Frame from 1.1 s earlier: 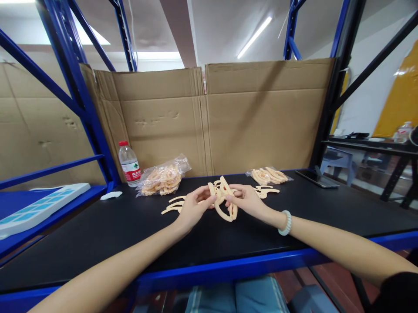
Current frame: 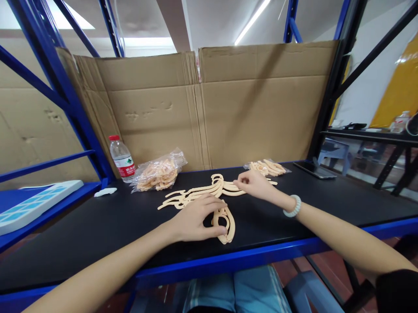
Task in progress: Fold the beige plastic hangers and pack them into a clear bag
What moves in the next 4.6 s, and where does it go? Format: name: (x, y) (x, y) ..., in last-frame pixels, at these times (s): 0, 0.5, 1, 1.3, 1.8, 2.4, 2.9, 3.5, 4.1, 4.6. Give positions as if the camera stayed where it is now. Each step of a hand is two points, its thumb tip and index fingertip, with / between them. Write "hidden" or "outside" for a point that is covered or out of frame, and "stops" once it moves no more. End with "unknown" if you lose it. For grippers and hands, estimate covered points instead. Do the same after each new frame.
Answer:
beige folding plastic hanger: (219, 184) (221, 184) (221, 183) (220, 178) (221, 168) (216, 170) (222, 181) (220, 186) (221, 191) (232, 210)
left hand: (227, 229)/(231, 208) (196, 200)/(194, 202) (195, 193)/(194, 193) (194, 185)/(193, 182) (198, 183)/(197, 181) (197, 182)/(193, 175) (196, 178)/(192, 178) (212, 190)/(209, 190) (215, 189)/(214, 186) (226, 198)/(227, 200)
right hand: (235, 182)/(243, 190) (251, 188)/(250, 188) (249, 183)/(251, 184) (250, 175)/(251, 176) (248, 171)/(249, 170) (245, 168)/(243, 170) (244, 168)/(241, 161) (226, 185)/(228, 197) (224, 189)/(233, 204) (219, 190)/(215, 184)

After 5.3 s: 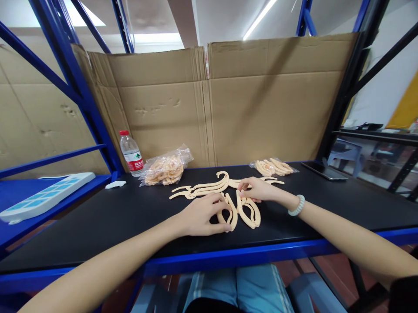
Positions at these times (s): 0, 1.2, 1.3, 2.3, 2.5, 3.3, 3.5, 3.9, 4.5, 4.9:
beige folding plastic hanger: (227, 181) (224, 158) (225, 154) (222, 170) (222, 170) (222, 179) (220, 185) (214, 191) (204, 210) (205, 210)
left hand: (231, 228)/(234, 213) (204, 182)/(201, 173) (203, 181)/(200, 169) (202, 179)/(198, 175) (204, 179)/(199, 173) (214, 182)/(208, 171) (213, 180)/(208, 169) (210, 181)/(210, 175) (206, 197)/(206, 192) (200, 192)/(201, 191)
right hand: (239, 195)/(239, 193) (258, 164)/(256, 165) (256, 165)/(254, 165) (252, 166)/(249, 161) (253, 167)/(250, 162) (230, 183)/(226, 169) (227, 189)/(222, 172) (234, 177)/(225, 171) (253, 164)/(251, 167) (257, 187)/(255, 185)

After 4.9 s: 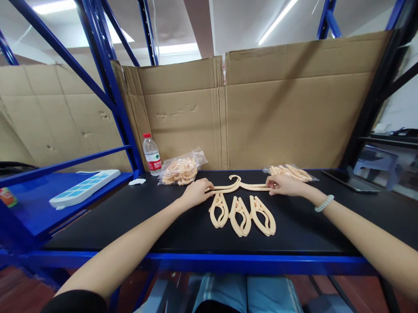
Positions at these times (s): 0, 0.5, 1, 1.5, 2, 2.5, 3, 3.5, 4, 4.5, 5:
beige folding plastic hanger: (238, 184) (238, 178) (238, 179) (238, 172) (241, 173) (246, 197) (239, 190) (241, 194) (264, 192) (284, 204) (282, 209)
left hand: (213, 193)/(214, 192) (207, 182)/(211, 185) (213, 182)/(213, 183) (218, 182)/(211, 180) (218, 184)/(216, 177) (223, 184)/(222, 176) (228, 187)/(223, 176) (230, 188)/(226, 182) (234, 186)/(231, 178) (218, 179)/(216, 174) (212, 187)/(212, 185)
right hand: (271, 192)/(269, 190) (274, 174)/(272, 178) (270, 173)/(268, 177) (268, 172)/(272, 170) (270, 169)/(272, 166) (264, 171)/(264, 165) (246, 189)/(246, 185) (244, 190)/(244, 187) (251, 182)/(243, 167) (270, 195)/(266, 189) (274, 182)/(271, 181)

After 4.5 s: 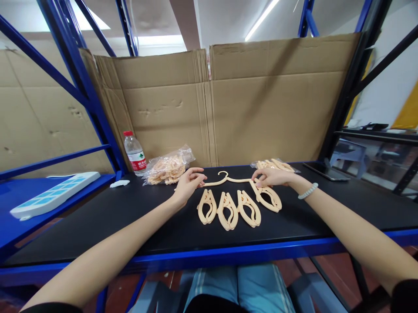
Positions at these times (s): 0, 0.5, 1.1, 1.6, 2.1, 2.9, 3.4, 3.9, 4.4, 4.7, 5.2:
beige folding plastic hanger: (227, 179) (227, 179) (226, 177) (226, 175) (227, 176) (229, 178) (228, 186) (225, 187) (220, 197) (199, 194) (186, 210)
left hand: (205, 176)/(203, 171) (201, 185)/(200, 183) (203, 186)/(203, 180) (203, 181)/(203, 179) (208, 180)/(204, 175) (206, 174)/(204, 173) (213, 174)/(211, 172) (218, 180)/(215, 175) (219, 181)/(218, 183) (201, 178)/(199, 182) (194, 195)/(189, 193)
right hand: (256, 189)/(252, 184) (261, 177)/(257, 176) (255, 178)/(254, 179) (258, 168)/(257, 169) (253, 167)/(253, 164) (254, 162)/(250, 162) (239, 172)/(238, 166) (231, 184)/(233, 181) (228, 195)/(228, 186) (239, 173)/(237, 174) (252, 163)/(252, 167)

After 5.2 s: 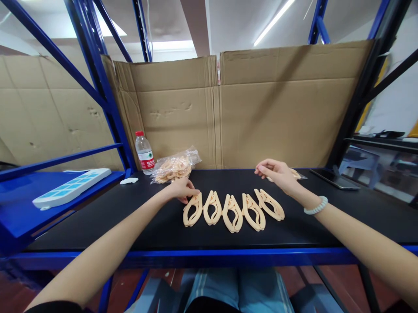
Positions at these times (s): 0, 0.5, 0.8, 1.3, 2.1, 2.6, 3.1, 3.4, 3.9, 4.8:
beige folding plastic hanger: (233, 213) (233, 212) (232, 196) (230, 183) stops
beige folding plastic hanger: (253, 212) (252, 208) (248, 193) (243, 182) stops
beige folding plastic hanger: (212, 208) (213, 205) (216, 192) (216, 181) stops
beige folding plastic hanger: (270, 204) (269, 204) (263, 190) (257, 178) (257, 180) (257, 180) (261, 185) (269, 199) (284, 226) (241, 208)
beige folding plastic hanger: (192, 210) (194, 206) (200, 192) (203, 182) stops
clear plastic bag: (176, 162) (176, 162) (176, 162) (176, 162) (216, 157) (244, 215) (240, 213) (236, 212) stops
left hand: (200, 195)/(195, 194) (232, 250)/(232, 212) (233, 213)/(231, 193) (210, 173)/(213, 165) (202, 178)/(214, 172) (222, 204)/(229, 197) (229, 229)/(242, 212) (223, 229)/(233, 229) (225, 236)/(235, 223) (232, 242)/(234, 220)
right hand: (258, 167)/(258, 171) (246, 245)/(235, 211) (238, 213)/(233, 193) (237, 192)/(233, 179) (255, 163)/(249, 168) (261, 167)/(253, 167) (270, 185)/(258, 180) (284, 205)/(273, 195) (321, 261)/(299, 244) (242, 232)/(237, 223)

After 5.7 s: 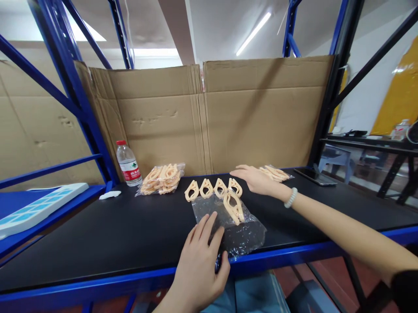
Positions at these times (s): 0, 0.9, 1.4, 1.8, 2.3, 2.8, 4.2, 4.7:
beige folding plastic hanger: (220, 189) (220, 189) (220, 189) (220, 189) (220, 189) (230, 186) hidden (233, 230)
beige folding plastic hanger: (235, 187) (273, 224) (264, 227) (207, 218) (204, 214) stops
left hand: (222, 252)/(226, 230) (212, 256)/(220, 232) (214, 256)/(218, 228) (213, 256)/(218, 228) (215, 257)/(219, 227) (214, 256)/(218, 227) (217, 260)/(219, 228) (217, 259)/(219, 227)
right hand: (248, 181)/(230, 179) (305, 255)/(286, 238) (311, 275)/(285, 250) (225, 250)/(213, 240) (234, 212)/(224, 211) (238, 186)/(230, 184) unknown

